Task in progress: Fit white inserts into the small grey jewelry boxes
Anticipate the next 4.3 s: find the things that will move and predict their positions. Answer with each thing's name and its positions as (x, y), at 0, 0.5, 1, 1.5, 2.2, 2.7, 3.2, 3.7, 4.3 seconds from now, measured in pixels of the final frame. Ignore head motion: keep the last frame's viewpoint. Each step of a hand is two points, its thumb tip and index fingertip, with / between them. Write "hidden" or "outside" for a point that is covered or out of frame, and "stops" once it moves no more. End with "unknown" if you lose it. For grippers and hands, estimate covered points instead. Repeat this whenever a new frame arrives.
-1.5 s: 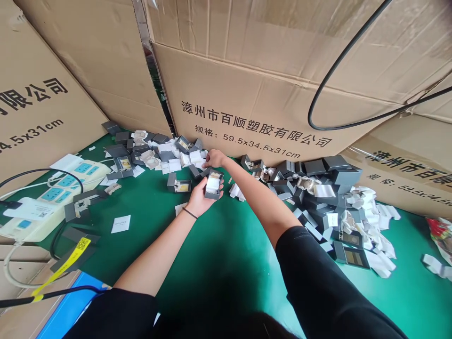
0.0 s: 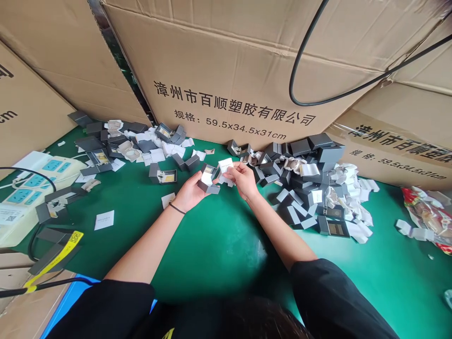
small grey jewelry box: (208, 179) (207, 180) (212, 183) (213, 183) (213, 184) (209, 179) (211, 179) (221, 188) (226, 196)
flat white card insert: (226, 166) (223, 166) (217, 172) (212, 179) (212, 178) (208, 178) hidden hidden hidden
left hand: (202, 172)/(211, 168) (202, 172)/(214, 171) (205, 174)/(217, 173) (207, 175)/(217, 173) (207, 175)/(212, 172) (205, 175)/(209, 166) (208, 178)/(208, 164) (219, 191)/(221, 173) (222, 195)/(224, 175)
right hand: (228, 167)/(229, 168) (226, 168)/(225, 168) (224, 170)/(221, 169) (221, 174)/(218, 176) (218, 179)/(213, 174) (225, 183)/(212, 186) (226, 186)/(229, 170) (228, 181)/(228, 166) (229, 183)/(224, 168)

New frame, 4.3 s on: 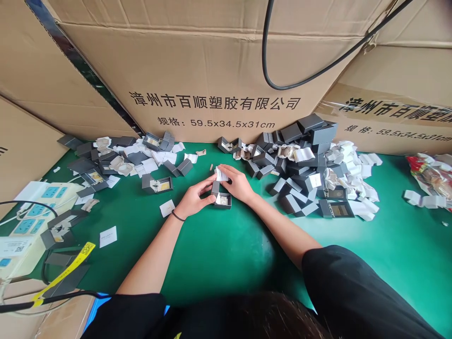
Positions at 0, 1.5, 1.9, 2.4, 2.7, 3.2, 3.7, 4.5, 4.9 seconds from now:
small grey jewelry box: (221, 196) (209, 185) (209, 186) (203, 187) stops
folded white insert: (221, 174) (223, 175) (225, 172) (209, 181) (207, 182) (220, 172) (212, 182) (211, 187) (211, 187)
left hand: (216, 196)/(217, 175) (205, 186)/(205, 170) (207, 189)/(202, 167) (204, 184)/(205, 186) (200, 183)/(204, 187) (204, 204)/(202, 180) (206, 197)/(202, 177) stops
right hand: (224, 181)/(217, 167) (221, 183)/(219, 165) (226, 179)/(221, 159) (213, 188)/(205, 166) (209, 190)/(202, 175) (219, 181)/(219, 167) (213, 191)/(211, 175) (210, 194)/(204, 177) (212, 196)/(208, 181)

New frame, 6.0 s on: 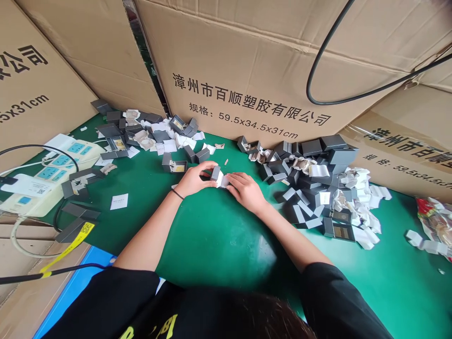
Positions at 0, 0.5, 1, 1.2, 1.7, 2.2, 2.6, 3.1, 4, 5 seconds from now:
small grey jewelry box: (217, 175) (219, 176) (218, 176) (218, 176) (216, 175) (214, 174) (213, 175) (212, 175) (215, 176) (231, 178)
left hand: (219, 185)/(218, 166) (220, 185)/(218, 165) (219, 185)/(218, 165) (219, 184)/(218, 165) (218, 184)/(217, 165) (217, 185)/(217, 165) (216, 185)/(219, 166) (216, 186)/(218, 166) (219, 185)/(220, 166) (230, 178)/(229, 174)
right hand: (229, 187)/(225, 179) (224, 186)/(223, 177) (223, 184)/(225, 172) (219, 186)/(221, 175) (223, 185)/(217, 181) (221, 186)/(218, 184) (222, 185)/(217, 185) (222, 186)/(217, 187) (219, 191)/(216, 185) (232, 181)/(234, 183)

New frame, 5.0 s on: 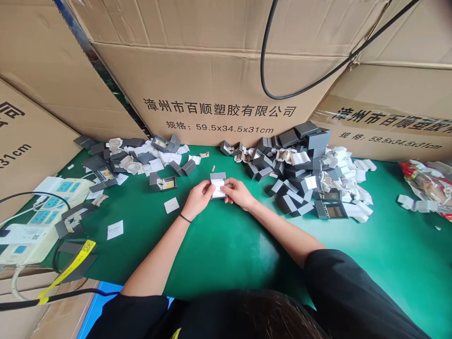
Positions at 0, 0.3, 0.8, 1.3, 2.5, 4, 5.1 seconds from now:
small grey jewelry box: (218, 185) (215, 184) (217, 186) (228, 189) (240, 160) hidden hidden
small grey jewelry box: (162, 183) (162, 183) (162, 183) (162, 183) (162, 183) (163, 194) (206, 183)
left hand: (216, 185)/(217, 181) (218, 185)/(216, 188) (217, 186)/(218, 185) (220, 199)/(223, 180) (235, 173)/(234, 156) (163, 200)/(166, 188) (185, 191)/(181, 179)

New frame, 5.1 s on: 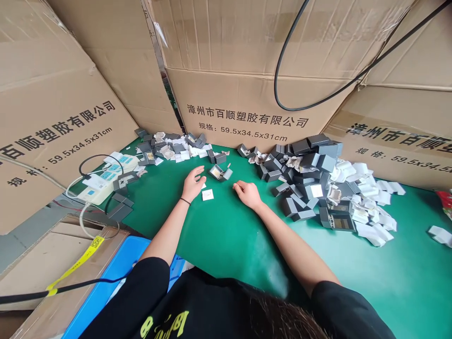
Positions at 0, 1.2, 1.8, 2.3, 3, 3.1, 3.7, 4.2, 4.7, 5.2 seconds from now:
small grey jewelry box: (220, 173) (232, 175) (234, 176) (234, 177) (235, 172) (237, 169) (229, 177) (232, 179) stops
flat white card insert: hidden (231, 170) (233, 175) (233, 175) (244, 171) (242, 173) (249, 170) (230, 179) stops
left hand: (203, 176)/(202, 166) (227, 169)/(228, 172) (227, 171)/(227, 175) (224, 169)/(227, 173) (233, 180)/(232, 175) (232, 176)/(232, 173) (222, 168)/(231, 171) (227, 169)/(234, 173) stops
right hand: (235, 185)/(235, 191) (236, 178)/(233, 177) (237, 176)/(240, 184) (237, 177)/(240, 184) (245, 174)/(245, 180) (244, 174)/(243, 180) (246, 174)/(246, 176) (237, 180)/(234, 179) (231, 185)/(234, 191) (232, 187)/(229, 189)

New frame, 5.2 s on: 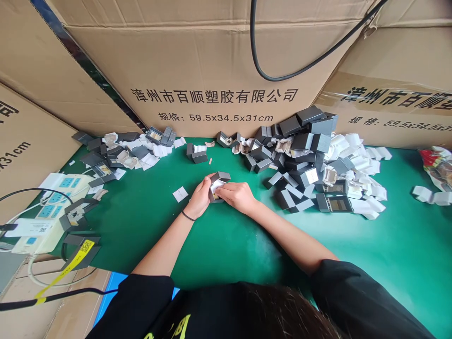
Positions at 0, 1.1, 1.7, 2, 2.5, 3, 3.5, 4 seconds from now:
flat white card insert: (217, 186) (216, 186) (217, 186) (217, 185) (212, 183) (213, 184) (211, 183) (210, 179)
left hand: (209, 175)/(219, 174) (207, 174)/(214, 177) (221, 191)/(220, 177) (220, 193)/(222, 177) (220, 188)/(217, 176) (220, 189)/(218, 176) (218, 189)/(215, 176) (213, 183)/(214, 174)
right hand: (218, 193)/(216, 195) (223, 183)/(223, 182) (222, 183)/(226, 187) (223, 182)/(225, 186) (219, 188)/(216, 181) (219, 188)/(216, 182) (219, 191)/(216, 187) (214, 202)/(217, 189)

